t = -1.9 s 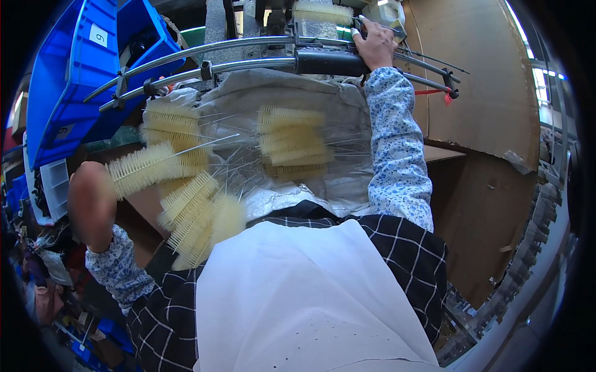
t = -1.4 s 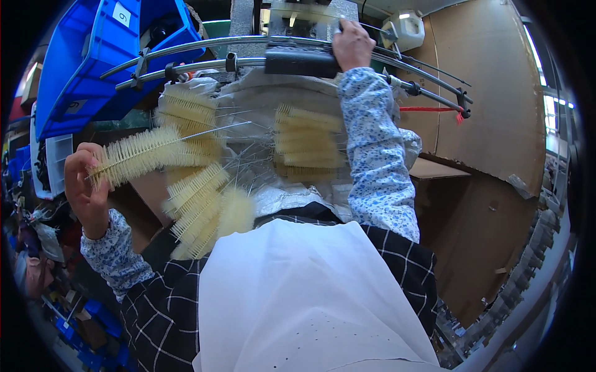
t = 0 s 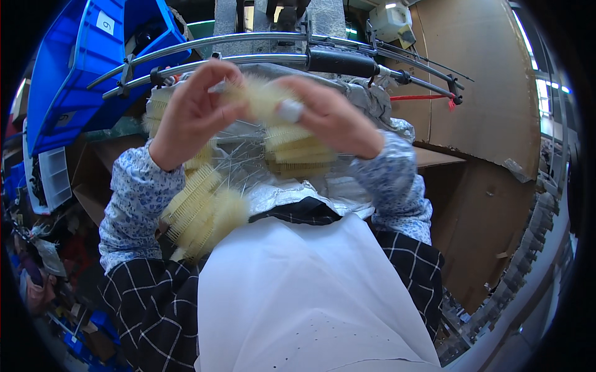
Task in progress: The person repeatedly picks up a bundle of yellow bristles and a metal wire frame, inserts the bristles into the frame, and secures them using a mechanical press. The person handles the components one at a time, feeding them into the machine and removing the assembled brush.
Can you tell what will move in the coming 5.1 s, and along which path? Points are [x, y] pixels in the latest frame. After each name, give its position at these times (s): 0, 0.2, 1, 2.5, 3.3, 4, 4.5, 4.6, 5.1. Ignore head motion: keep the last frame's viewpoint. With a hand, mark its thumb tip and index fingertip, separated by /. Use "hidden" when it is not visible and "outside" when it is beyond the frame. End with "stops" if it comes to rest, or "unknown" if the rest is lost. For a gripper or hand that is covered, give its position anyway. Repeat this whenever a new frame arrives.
yellow bottle brush: [259, 98] [314, 22] [323, 18] [280, 7] [339, 13] [293, 106] stops
yellow bottle brush: hidden hidden [173, 126] [135, 133] [167, 99] [307, 27] [322, 15] [321, 14] [334, 13]
yellow bottle brush: [179, 102] [179, 102] [179, 102] [179, 102] hidden hidden [179, 112] [177, 114] [162, 117]
sliding carriage with black grip: [342, 62] [342, 62] [335, 59] [277, 58] [344, 62] [333, 61] [334, 60] [333, 61] [338, 62]
left hand: [242, 112]/[240, 70] [179, 130]/[177, 93] [141, 130]/[140, 109] [100, 150]/[90, 123] [121, 109]/[118, 83] [194, 106]/[200, 77] [160, 126]/[165, 97] [159, 126]/[163, 97] [125, 122]/[126, 105]
right hand: [284, 110]/[270, 84] [346, 35]/[335, 23] [346, 30]/[337, 17] [316, 22]/[318, 15] [381, 25]/[380, 17] [334, 48]/[324, 30] [343, 28]/[334, 16] [343, 25]/[336, 13] [364, 33]/[373, 20]

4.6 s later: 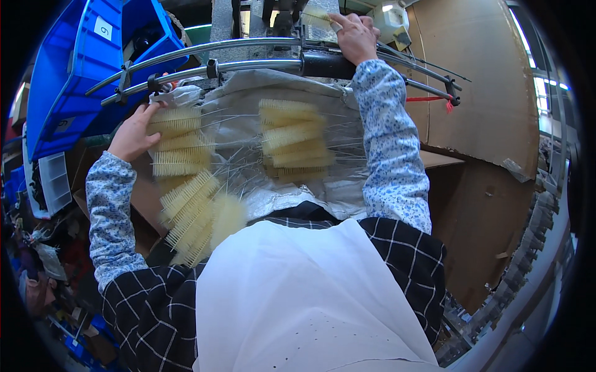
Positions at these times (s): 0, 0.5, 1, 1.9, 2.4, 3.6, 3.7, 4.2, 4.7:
yellow bottle brush: [318, 17] [330, 16] [287, 12] [336, 17] hidden [287, 108] stops
yellow bottle brush: [175, 120] [160, 123] [128, 128] [161, 86] [249, 92] [329, 17] [330, 16] [305, 14] [272, 10]
yellow bottle brush: hidden hidden hidden [172, 127] hidden [163, 116] [156, 114] [124, 126] [146, 111]
sliding carriage with black grip: [330, 64] [335, 66] [288, 62] [340, 66] [333, 66] [334, 66] [335, 65] [305, 63] [269, 63]
left hand: [157, 132]/[161, 103] [124, 129]/[124, 111] [85, 147]/[84, 121] [104, 96]/[114, 69] [229, 101]/[230, 74] [133, 125]/[134, 101] [128, 126]/[128, 101] [91, 146]/[89, 113] [104, 133]/[104, 99]
right hand: [340, 28]/[332, 16] [360, 35]/[369, 22] [324, 28]/[326, 17] [377, 30]/[372, 26] [270, 110]/[258, 92] [350, 27]/[353, 11] [358, 30]/[362, 16] [341, 30]/[342, 19] [311, 25]/[311, 17]

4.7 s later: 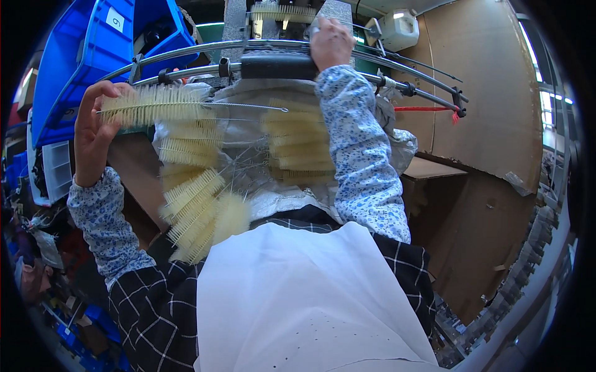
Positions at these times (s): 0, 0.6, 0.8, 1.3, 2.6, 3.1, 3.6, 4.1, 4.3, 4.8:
yellow bottle brush: [283, 13] [359, 26] [332, 73] [297, 111] [297, 111] [297, 111] [297, 111] [297, 111] hidden hidden
yellow bottle brush: [156, 105] [195, 97] [249, 89] [329, 27] [324, 19] [280, 14] [347, 24] [359, 78] [329, 111] [374, 168]
yellow bottle brush: hidden [188, 122] [188, 122] [187, 120] [137, 135] [152, 128] [161, 110] [209, 144] [228, 183] hidden
sliding carriage with black grip: [277, 65] [344, 71] [342, 70] [334, 69] [323, 69] [273, 66] [348, 73] stops
left hand: [113, 124]/[115, 90] [152, 98]/[160, 67] [205, 90]/[216, 54] [176, 131]/[172, 107] [92, 146]/[98, 113] [105, 137]/[111, 104] [111, 124]/[113, 99] [157, 147]/[156, 127] [203, 184]/[206, 141] [313, 166]/[319, 139]
right hand: [321, 30]/[321, 22] [402, 45]/[397, 40] [393, 81]/[386, 65] [353, 39]/[344, 25] [356, 37]/[359, 26] [314, 28]/[316, 20] [387, 33]/[389, 29] [417, 109]/[407, 101] [400, 128]/[391, 120] [430, 127]/[419, 120]

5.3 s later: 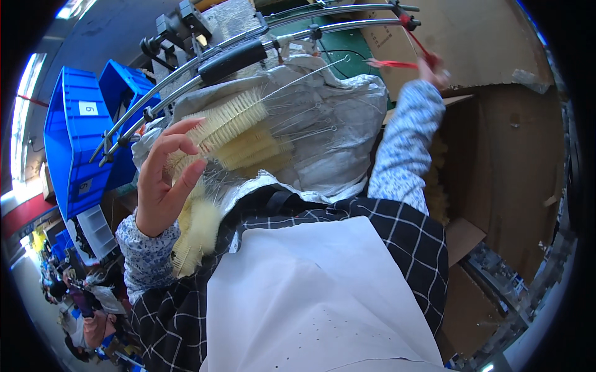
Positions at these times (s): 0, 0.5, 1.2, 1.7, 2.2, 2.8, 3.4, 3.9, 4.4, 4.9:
yellow bottle brush: [222, 126] [209, 120] [216, 109] [210, 108] [209, 106] [211, 107] [211, 108] [235, 119] hidden hidden
yellow bottle brush: [205, 224] [205, 224] [205, 224] [205, 224] [205, 224] [205, 224] [205, 224] [205, 224] [205, 224] [178, 232]
metal snips on a red cord: [430, 67] [526, 166] [285, 75] [299, 66] [285, 73] [278, 78] [293, 74] hidden hidden hidden
left hand: [203, 166]/[194, 148] [193, 148]/[186, 129] [199, 149]/[188, 131] [182, 138]/[178, 119] [167, 124]/[181, 113] [174, 125]/[184, 117] [175, 123]/[184, 114] [228, 139]/[228, 107] [211, 268]/[217, 247] [153, 250]/[154, 240]
right hand: [444, 70]/[441, 63] [523, 151]/[508, 138] [301, 94]/[304, 89] [307, 94]/[309, 86] [290, 100]/[300, 84] [283, 102]/[297, 90] [308, 92]/[313, 85] [416, 94]/[429, 92] [224, 132]/[212, 107] [248, 169]/[239, 148]

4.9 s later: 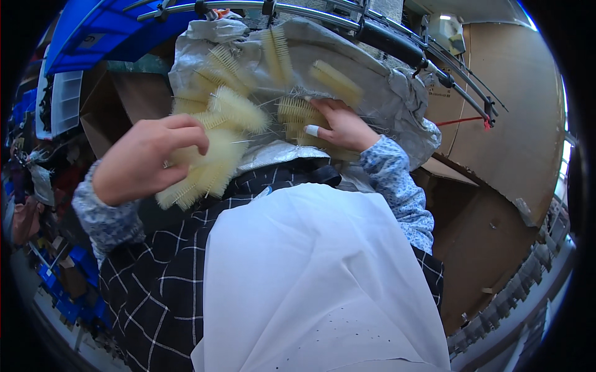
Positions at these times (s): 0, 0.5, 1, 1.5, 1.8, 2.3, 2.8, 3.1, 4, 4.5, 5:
yellow bottle brush: [238, 109] [238, 109] [238, 109] [238, 109] [238, 109] [238, 109] [238, 109] [238, 109] [238, 109] [234, 115] [201, 77]
yellow bottle brush: [216, 154] [242, 121] outside outside outside outside outside outside [338, 41] [333, 90] [333, 90]
yellow bottle brush: [277, 54] [277, 54] [277, 54] [274, 64] [256, 68] [197, 39] [177, 29] [186, 32] [332, 58] outside outside
sliding carriage with black grip: [391, 44] [391, 44] [381, 40] [379, 40] [379, 42] [374, 40] [308, 17] [334, 24] [395, 37] [381, 40] [381, 41]
left hand: [178, 166]/[192, 154] [231, 126]/[260, 89] [209, 120]/[224, 80] [248, 54]/[281, 41] [235, 60]/[258, 50] [171, 37]/[176, 17] [131, 36]/[142, 9] [143, 31]/outside [309, 51]/[317, 25] [215, 123]/[228, 104] [160, 90]/[172, 61]
right hand: [312, 127]/[312, 102] [275, 118]/[259, 115] [402, 16]/[399, 4] [394, 11]/outside [398, 8]/outside [411, 21]/[417, 12] outside [385, 6]/outside [366, 73]/[353, 52] [401, 13]/[398, 1] [393, 9]/outside

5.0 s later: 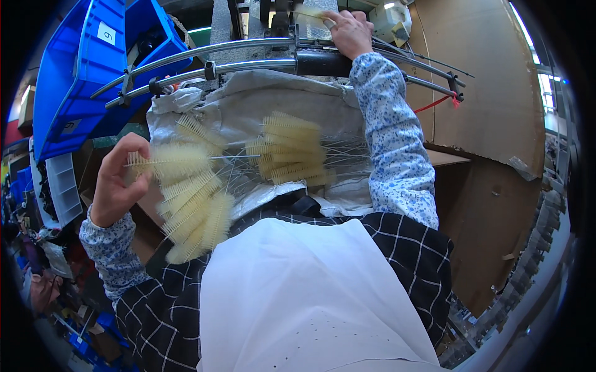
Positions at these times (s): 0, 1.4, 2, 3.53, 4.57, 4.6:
yellow bottle brush: [172, 162] [161, 145] [179, 131] [315, 17] [313, 12] [309, 12]
yellow bottle brush: [312, 15] [269, 12] [340, 16] [299, 129] stops
yellow bottle brush: [189, 187] [189, 187] [189, 187] [197, 188] [141, 167] [140, 168]
sliding carriage with black grip: [326, 62] [270, 62] [337, 60] [326, 63] [320, 62] [315, 62]
left hand: [145, 178]/[147, 155] [129, 164]/[124, 140] [146, 138]/[144, 106] [189, 212]/[187, 186] [106, 201]/[95, 174] [105, 200]/[94, 174]
right hand: [328, 26]/[324, 12] [310, 26]/[309, 17] [390, 31]/[385, 27] [336, 28]/[333, 16] [348, 28]/[350, 16] [345, 28]/[347, 16]

